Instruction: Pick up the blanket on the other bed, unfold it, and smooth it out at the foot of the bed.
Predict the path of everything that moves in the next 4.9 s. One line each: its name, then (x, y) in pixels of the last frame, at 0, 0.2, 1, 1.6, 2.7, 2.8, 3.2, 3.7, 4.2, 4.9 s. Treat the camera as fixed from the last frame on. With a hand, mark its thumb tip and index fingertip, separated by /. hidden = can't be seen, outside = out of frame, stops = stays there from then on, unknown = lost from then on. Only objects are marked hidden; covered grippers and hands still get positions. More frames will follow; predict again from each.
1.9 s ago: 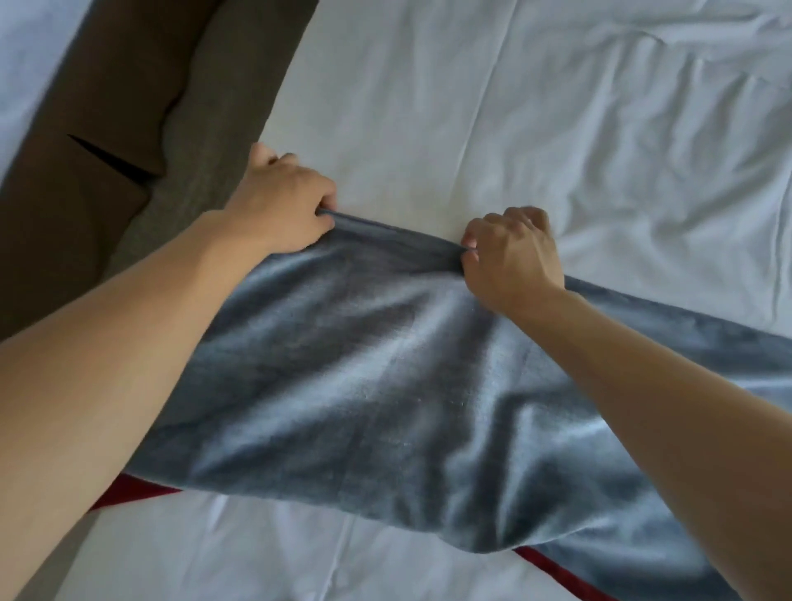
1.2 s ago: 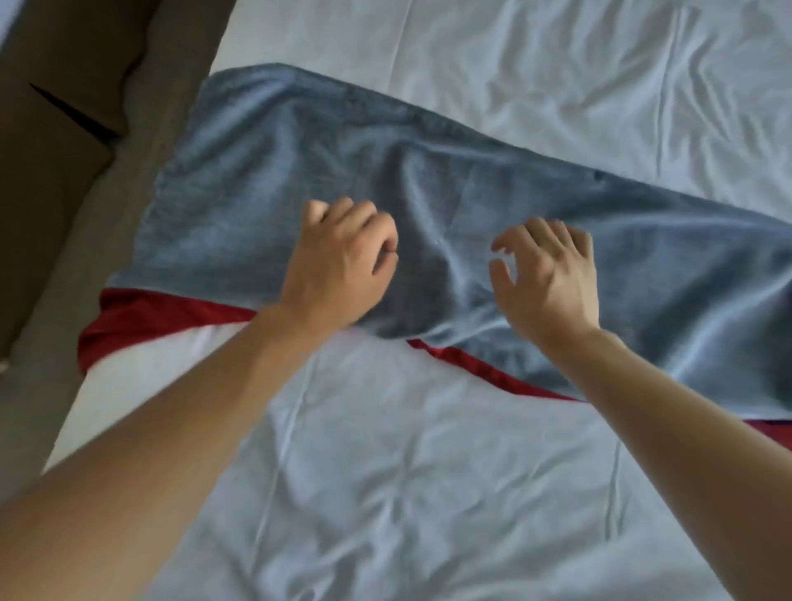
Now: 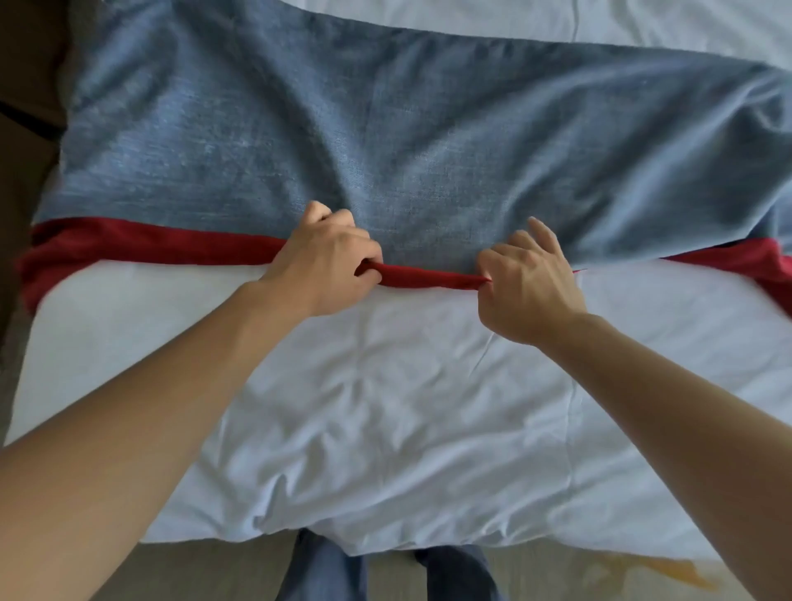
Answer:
blue-grey blanket with red border: (452, 155) (451, 148) (458, 152) (468, 173) (517, 208) (551, 207) (561, 194) (653, 189) (610, 214) (614, 241)
left hand: (373, 262)/(371, 268) (360, 221)/(363, 219) (371, 254)/(381, 246) (398, 308)/(400, 320) (685, 322)/(692, 296) (687, 296)/(698, 259) (702, 269)/(697, 257) (752, 298)/(758, 306) (721, 393)/(719, 375) (662, 400)/(676, 404)
right hand: (501, 276)/(501, 284) (489, 267)/(482, 271) (505, 243)/(500, 254) (479, 298)/(486, 276) (789, 339)/outside outside outside outside outside outside

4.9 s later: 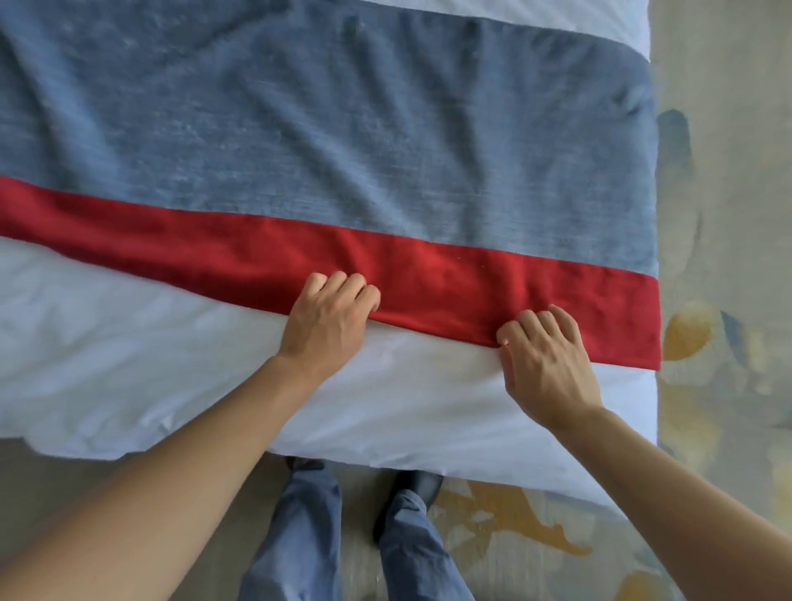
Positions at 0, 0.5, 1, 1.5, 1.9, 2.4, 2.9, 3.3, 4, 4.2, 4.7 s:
blue-grey blanket with red border: (260, 142) (219, 150) (161, 142) (187, 123) (179, 125) (53, 109) outside outside outside outside (87, 133)
left hand: (343, 305)/(357, 308) (209, 282)/(216, 286) (123, 267)/(128, 275) (101, 227)/(98, 232) outside outside outside outside outside outside outside
right hand: (505, 344)/(503, 336) (278, 297)/(274, 293) (220, 301)/(210, 298) (130, 228)/(130, 235) (73, 210)/(75, 217) outside outside outside outside outside outside/(7, 234)

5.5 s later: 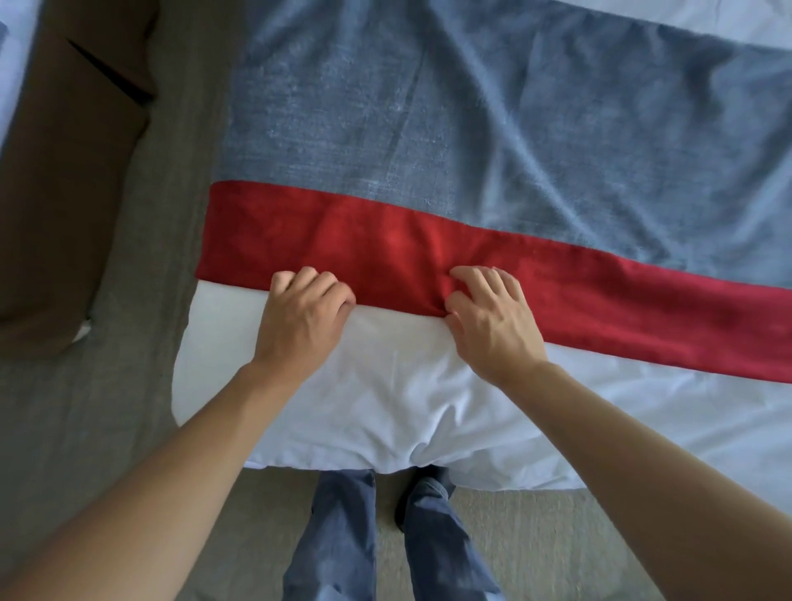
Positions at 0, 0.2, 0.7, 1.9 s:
blue-grey blanket with red border: (575, 180) (591, 182) (622, 192) (669, 189)
left hand: (341, 293)/(340, 308) (345, 305)/(347, 314) (459, 253)/(451, 208) (777, 166)/(777, 111)
right hand: (458, 315)/(461, 315) (453, 319)/(455, 310) (522, 264)/(524, 222) outside

